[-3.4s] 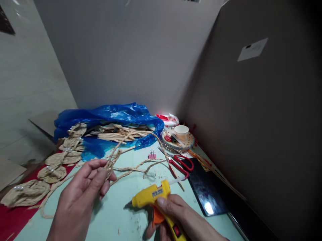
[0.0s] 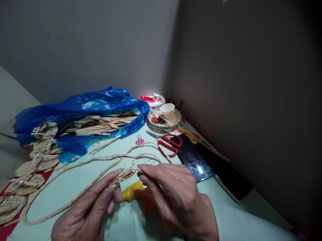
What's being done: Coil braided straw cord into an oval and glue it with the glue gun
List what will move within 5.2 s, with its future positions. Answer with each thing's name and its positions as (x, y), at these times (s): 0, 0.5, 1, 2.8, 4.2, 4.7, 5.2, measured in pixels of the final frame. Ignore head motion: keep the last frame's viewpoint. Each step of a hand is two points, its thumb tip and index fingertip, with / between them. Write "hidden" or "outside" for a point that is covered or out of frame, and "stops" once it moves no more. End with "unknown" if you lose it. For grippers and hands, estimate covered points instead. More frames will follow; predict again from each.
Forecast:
braided straw cord coil: (123, 177) (121, 173) (114, 177) (113, 182) (129, 177) (127, 184) (128, 192)
left hand: (114, 181)/(112, 172) (113, 182)/(110, 170) (109, 184)/(107, 172) (118, 179)/(118, 170) unknown
right hand: (143, 179)/(136, 172) (138, 183)/(128, 165) (131, 186)/(120, 170) (124, 196)/(117, 184) (135, 178)/(125, 173) (129, 185)/(121, 179) (135, 189)/(121, 197)

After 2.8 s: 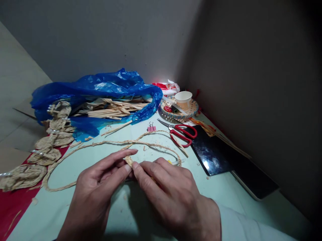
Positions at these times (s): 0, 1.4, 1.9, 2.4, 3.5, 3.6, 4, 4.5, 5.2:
braided straw cord coil: (130, 163) (146, 160) (144, 167) (145, 175) (143, 167) stops
right hand: (143, 177)/(133, 166) (153, 161)/(141, 156) (148, 167)/(137, 161) (155, 172)/(138, 178) (159, 165)/(142, 163) (160, 166)/(141, 165) (161, 166)/(148, 177) (155, 165)/(140, 170) (150, 171)/(144, 163)

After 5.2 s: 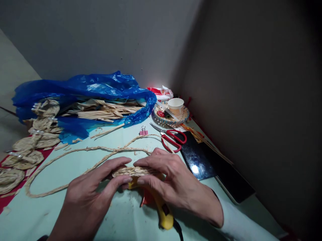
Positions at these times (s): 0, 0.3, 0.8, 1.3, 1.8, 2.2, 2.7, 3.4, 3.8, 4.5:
braided straw cord coil: (132, 172) (130, 173) (130, 165) (121, 176) (121, 176) (121, 176) (121, 176) (122, 175) (121, 172) (107, 118)
left hand: (127, 170)/(126, 162) (126, 170)/(128, 165) (97, 150)/(95, 152) (84, 138)/(80, 129) (95, 139)/(91, 131) (101, 145)/(99, 136) unknown
right hand: (138, 177)/(132, 169) (135, 177)/(131, 175) (140, 170)/(136, 166) (146, 152)/(144, 145) (148, 149)/(147, 142) (150, 147)/(149, 140) (140, 156)/(139, 149) (132, 172)/(136, 168) (133, 172)/(130, 172) (147, 127)/(136, 108)

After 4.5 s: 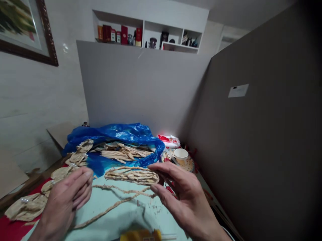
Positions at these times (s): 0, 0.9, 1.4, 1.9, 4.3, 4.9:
braided straw cord coil: (132, 175) (145, 162) (146, 161) (142, 163) (123, 186) (128, 218)
left hand: (94, 167)/(90, 183) (118, 149)/(117, 151) (111, 144)/(108, 157) (116, 148)/(113, 154) (107, 169)/(104, 161) (119, 186)/(116, 179)
right hand: (152, 185)/(147, 171) (159, 170)/(157, 160) (159, 170)/(156, 160) (160, 172)/(157, 160) (132, 216)/(143, 179) (152, 177)/(145, 194)

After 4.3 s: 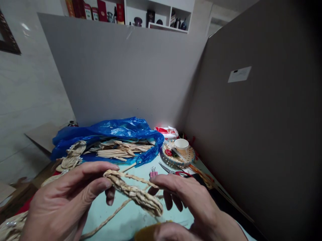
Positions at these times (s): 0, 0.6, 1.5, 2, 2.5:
braided straw cord coil: (135, 193) (150, 229) (155, 214) (141, 194) (139, 225)
left hand: (112, 178)/(105, 168) (129, 193)/(122, 184) (132, 171)/(127, 170) (136, 187)/(124, 178) (130, 202)/(121, 199)
right hand: (157, 233)/(158, 183) (177, 185)/(170, 205) (192, 182)/(179, 168) outside (164, 145)/(163, 135)

